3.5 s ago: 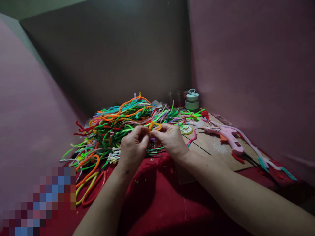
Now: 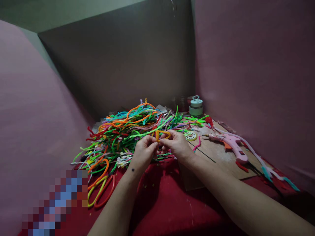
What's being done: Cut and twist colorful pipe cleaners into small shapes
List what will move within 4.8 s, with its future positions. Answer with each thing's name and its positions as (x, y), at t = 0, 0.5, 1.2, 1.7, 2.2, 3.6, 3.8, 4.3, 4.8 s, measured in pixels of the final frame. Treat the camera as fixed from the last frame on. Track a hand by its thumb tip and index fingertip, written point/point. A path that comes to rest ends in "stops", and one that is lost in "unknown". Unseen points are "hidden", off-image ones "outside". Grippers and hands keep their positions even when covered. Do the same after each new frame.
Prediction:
yellow-orange pipe cleaner: (161, 134) (161, 135) (162, 135) (163, 135) (157, 134) (160, 137) (161, 138) (159, 142) (159, 142)
left hand: (161, 144)/(158, 144) (160, 144)/(158, 144) (159, 145)/(158, 145) (162, 145)/(160, 143) (160, 142)/(157, 141) (159, 141)/(158, 144) (160, 142)/(158, 145) (156, 141)/(153, 144) (149, 137)/(148, 136)

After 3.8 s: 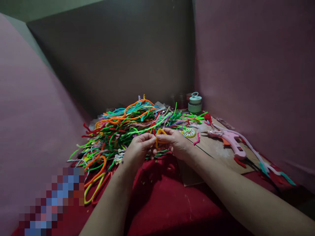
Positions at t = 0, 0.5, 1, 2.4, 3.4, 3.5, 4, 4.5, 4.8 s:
left hand: (158, 138)/(157, 141) (154, 137)/(151, 141) (147, 133)/(146, 132) (163, 142)/(158, 148) (163, 144)/(159, 149) (165, 144)/(159, 150) (164, 143)/(160, 148) (163, 141)/(160, 142) (159, 142)/(160, 142)

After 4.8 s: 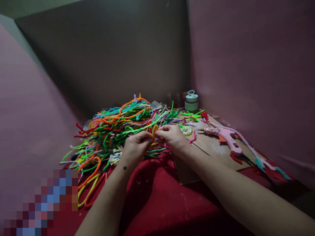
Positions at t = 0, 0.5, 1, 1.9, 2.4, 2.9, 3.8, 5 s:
yellow-orange pipe cleaner: (155, 131) (155, 131) (157, 132) (156, 133) (151, 130) (148, 134) (148, 133) (151, 139)
right hand: (155, 133)/(158, 135) (156, 136)/(157, 135) (158, 137)/(155, 136) (159, 139)/(154, 141) (155, 135)/(152, 138) (153, 140)/(153, 146) (153, 139)/(153, 144) (151, 141)/(153, 146)

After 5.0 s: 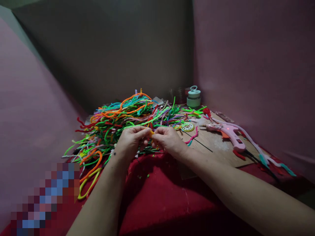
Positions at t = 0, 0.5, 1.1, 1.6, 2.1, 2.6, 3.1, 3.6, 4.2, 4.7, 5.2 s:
yellow-orange pipe cleaner: (152, 134) (152, 136) (153, 130) (155, 129) (161, 125) (165, 122) (164, 122) (162, 122) (161, 123) (156, 131) (155, 128)
left hand: (152, 130)/(152, 133) (151, 130)/(151, 133) (156, 130)/(154, 136) (156, 136)/(154, 141) (152, 130)/(153, 132) (169, 135)/(169, 140) (166, 135)/(163, 130) (167, 133)/(167, 136) (156, 133)/(155, 129) (154, 131)/(152, 134) (160, 133)/(158, 139)
right hand: (151, 136)/(154, 141) (153, 139)/(155, 141) (154, 132)/(156, 135) (156, 132)/(158, 137) (162, 121)/(165, 126) (162, 120)/(165, 124) (162, 121)/(165, 120) (160, 123)/(162, 124) (159, 121)/(162, 122) (158, 122)/(156, 126) (156, 126)/(160, 126)

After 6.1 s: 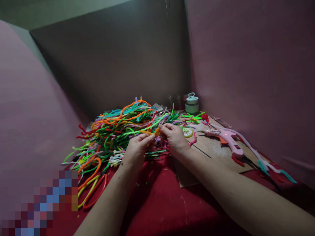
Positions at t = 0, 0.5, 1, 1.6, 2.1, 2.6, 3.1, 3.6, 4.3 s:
yellow-orange pipe cleaner: (156, 133) (152, 134) (161, 134) (157, 131) (160, 133) (156, 131) (159, 134) (160, 129) (188, 106)
left hand: (157, 136)/(157, 137) (155, 137)/(155, 137) (158, 142)/(161, 143) (155, 139)/(155, 145) (155, 138)/(156, 142) (156, 143)/(159, 151) (151, 141)/(152, 143) (149, 139)/(149, 143) (179, 109)/(177, 113)
right hand: (158, 125)/(161, 131) (154, 135)/(154, 138) (157, 138)/(160, 139) (154, 134)/(154, 137) (157, 135)/(161, 138) (153, 136)/(155, 138) (162, 132)/(164, 132) (162, 126)/(165, 129) (158, 137)/(153, 141)

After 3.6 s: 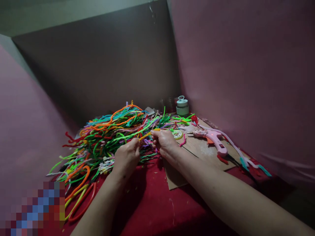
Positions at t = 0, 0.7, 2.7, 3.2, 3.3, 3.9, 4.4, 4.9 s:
yellow-orange pipe cleaner: (150, 134) (178, 109) (182, 120) stops
left hand: (138, 144)/(139, 148) (169, 112)/(167, 116) (171, 117)/(171, 114) (120, 125)/(122, 127) (112, 130)/(113, 131) (119, 141)/(123, 139) (123, 139)/(129, 133) (153, 148)/(152, 150)
right hand: (151, 130)/(154, 133) (148, 141)/(143, 145) unknown

